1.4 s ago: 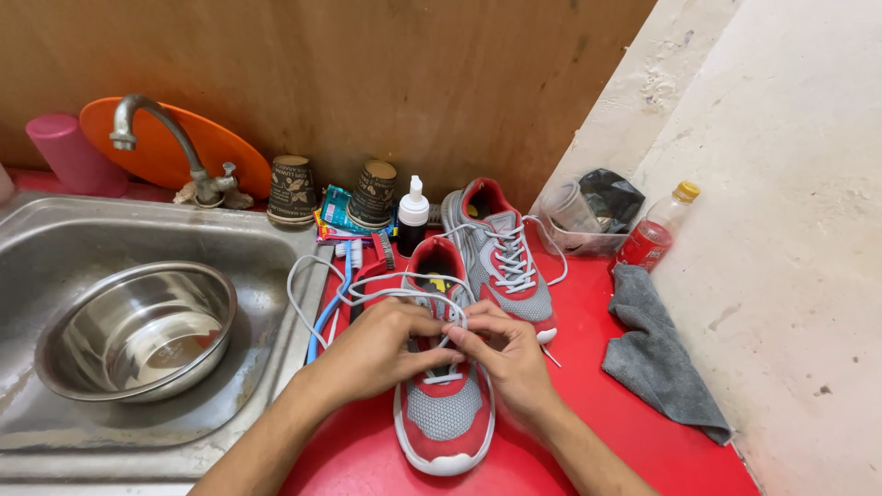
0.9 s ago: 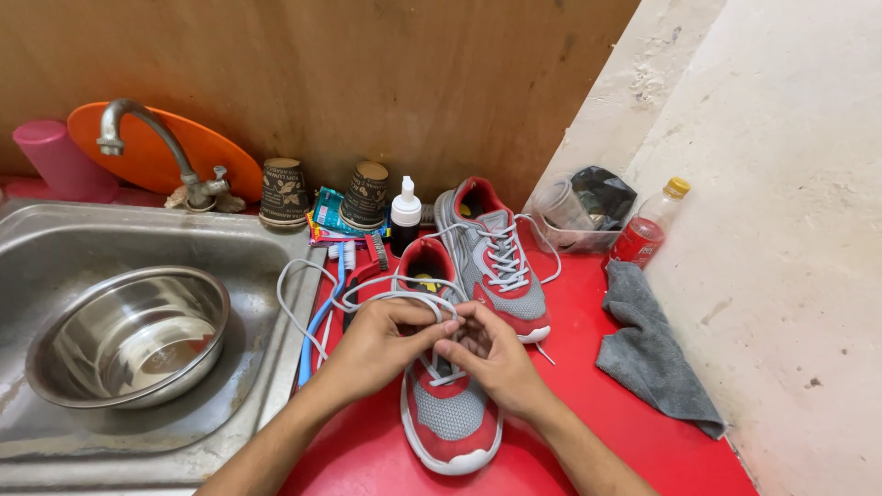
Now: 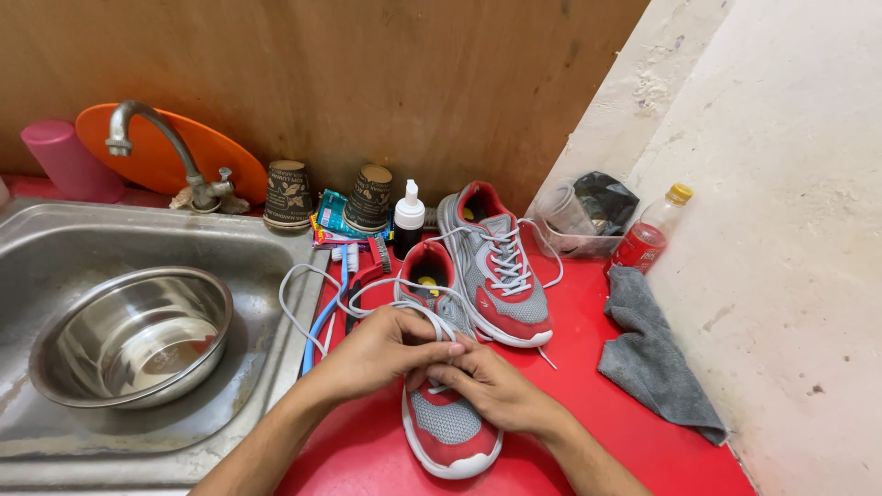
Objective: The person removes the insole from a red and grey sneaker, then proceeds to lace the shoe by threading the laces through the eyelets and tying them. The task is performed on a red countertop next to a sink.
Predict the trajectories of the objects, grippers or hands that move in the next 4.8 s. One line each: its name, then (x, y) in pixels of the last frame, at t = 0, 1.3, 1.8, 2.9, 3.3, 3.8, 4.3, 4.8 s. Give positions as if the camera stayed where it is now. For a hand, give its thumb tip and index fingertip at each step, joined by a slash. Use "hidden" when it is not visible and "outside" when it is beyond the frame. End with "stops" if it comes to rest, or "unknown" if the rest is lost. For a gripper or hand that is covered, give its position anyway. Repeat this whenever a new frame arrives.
light grey shoelace: (430, 317) (416, 304) (444, 307) (436, 270) (448, 307) (458, 294) (447, 267) (452, 263)
left hand: (463, 348)/(420, 382) (362, 243)/(379, 237) (453, 312)/(477, 317) (308, 219)/(319, 208) (431, 285)/(447, 280) (408, 269)/(422, 258) (323, 227)/(333, 215) (281, 218)/(296, 204)
right hand: (429, 368)/(408, 389) (440, 371)/(445, 406) (463, 329)/(439, 295) (529, 292)/(520, 339) (489, 328)/(490, 283) (507, 302)/(510, 340) (547, 279)/(547, 318) (575, 274)/(570, 312)

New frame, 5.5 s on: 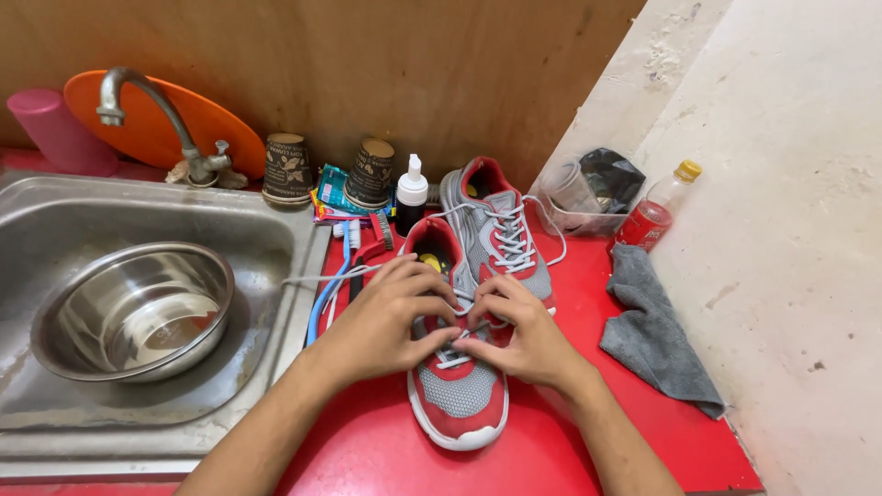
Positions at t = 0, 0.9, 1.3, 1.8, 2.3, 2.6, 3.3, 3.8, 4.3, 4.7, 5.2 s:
red and grey sneaker: (449, 342) (450, 344) (433, 337) (430, 333) (429, 330) (431, 324) (429, 331) (426, 339) (428, 330) stops
light grey shoelace: (458, 311) (491, 321) (516, 308) (500, 344) (514, 292) (534, 313) (562, 314) (490, 320) (476, 329) (484, 323) (485, 337)
left hand: (454, 337)/(450, 327) (450, 372)/(424, 347) (420, 357)/(431, 328) (433, 353)/(444, 340) (421, 287)/(439, 267) (414, 269)/(419, 234) (464, 341)/(456, 334) (468, 328)/(483, 315) (455, 294)/(457, 268) (444, 280)/(452, 270) (451, 310)/(458, 306)
right hand: (451, 345)/(470, 329) (614, 248)/(605, 281) (697, 238)/(679, 232) (616, 244)/(592, 241) (588, 251)/(582, 263) (653, 256)/(644, 260) (726, 264)/(721, 262) (505, 292)/(472, 316) (473, 320)/(468, 316) (538, 269)/(535, 305) (551, 265)/(539, 249)

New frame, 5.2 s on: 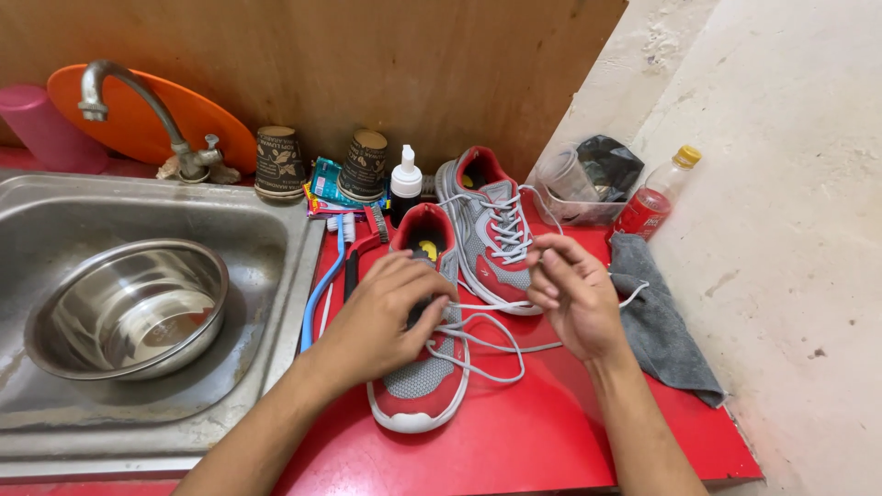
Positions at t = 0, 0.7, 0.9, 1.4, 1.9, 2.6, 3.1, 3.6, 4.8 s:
light grey shoelace: (482, 331) (461, 347) (456, 347) (452, 353) (454, 334) (439, 329) (459, 338) (453, 322) (443, 335)
left hand: (446, 304)/(453, 300) (423, 325)/(416, 318) (426, 333)/(426, 326) (424, 337)/(430, 335) (330, 204)/(335, 205) (367, 217)/(378, 232) (438, 321)/(425, 320) (431, 295)/(420, 300) (424, 321)/(415, 324)
right hand: (548, 256)/(536, 240) (451, 329)/(445, 320) (450, 334)/(449, 325) (442, 335)/(430, 305) (484, 318)/(458, 313) (459, 327)/(439, 323) (464, 324)/(459, 320) (478, 305)/(473, 312) (466, 330)/(451, 303)

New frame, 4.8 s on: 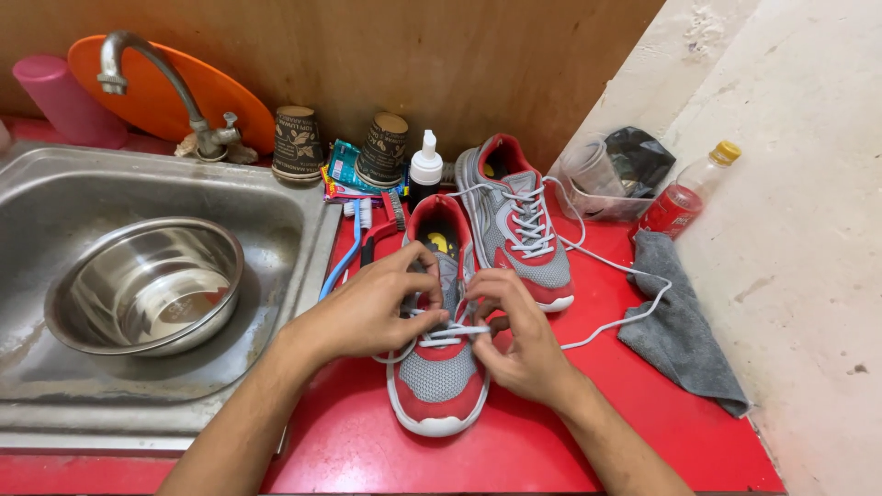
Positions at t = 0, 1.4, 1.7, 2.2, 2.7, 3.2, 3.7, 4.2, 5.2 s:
red and grey sneaker: (440, 320) (449, 318) (453, 313) (424, 324) stops
light grey shoelace: (458, 331) (514, 294) (514, 287) (490, 284) (457, 297) (453, 319) (463, 349) (480, 368) (414, 354)
left hand: (439, 316)/(430, 317) (466, 346)/(466, 332) (469, 330)/(460, 327) (450, 286)/(445, 284) (419, 239)/(422, 215) (406, 230)/(433, 215) (476, 321)/(495, 310) (478, 334)/(497, 255) (432, 264)/(437, 246)
right hand: (482, 326)/(467, 298) (603, 252)/(560, 254) (615, 249)/(547, 233) (602, 241)/(593, 231) (460, 332)/(476, 280) (497, 290)/(490, 280) (452, 355)/(468, 334) (493, 309)/(492, 295) (426, 364)/(426, 329)

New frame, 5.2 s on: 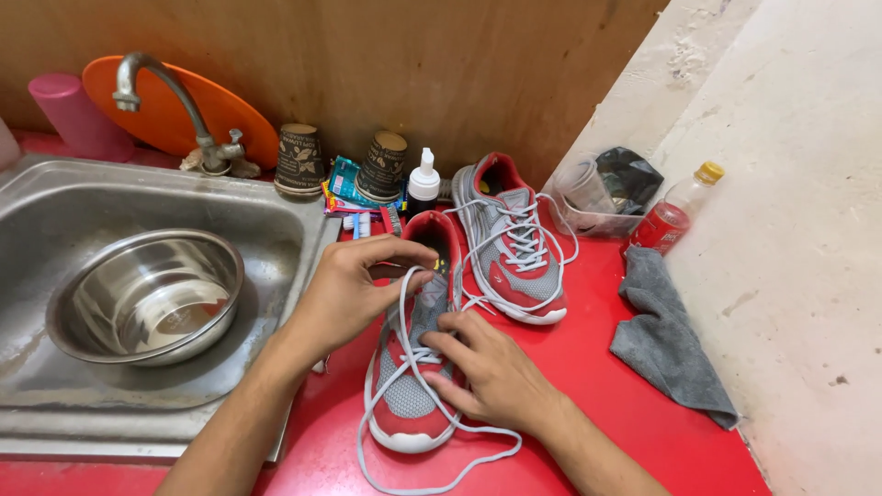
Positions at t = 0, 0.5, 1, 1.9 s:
light grey shoelace: (413, 364) (393, 385) (400, 398) (408, 396)
left hand: (431, 276)/(437, 259) (399, 330)/(398, 314) (401, 351)/(404, 346) (411, 355)/(424, 320)
right hand: (424, 375)/(424, 340) (436, 358)/(423, 331) (437, 345)/(420, 333) (424, 348)/(418, 350)

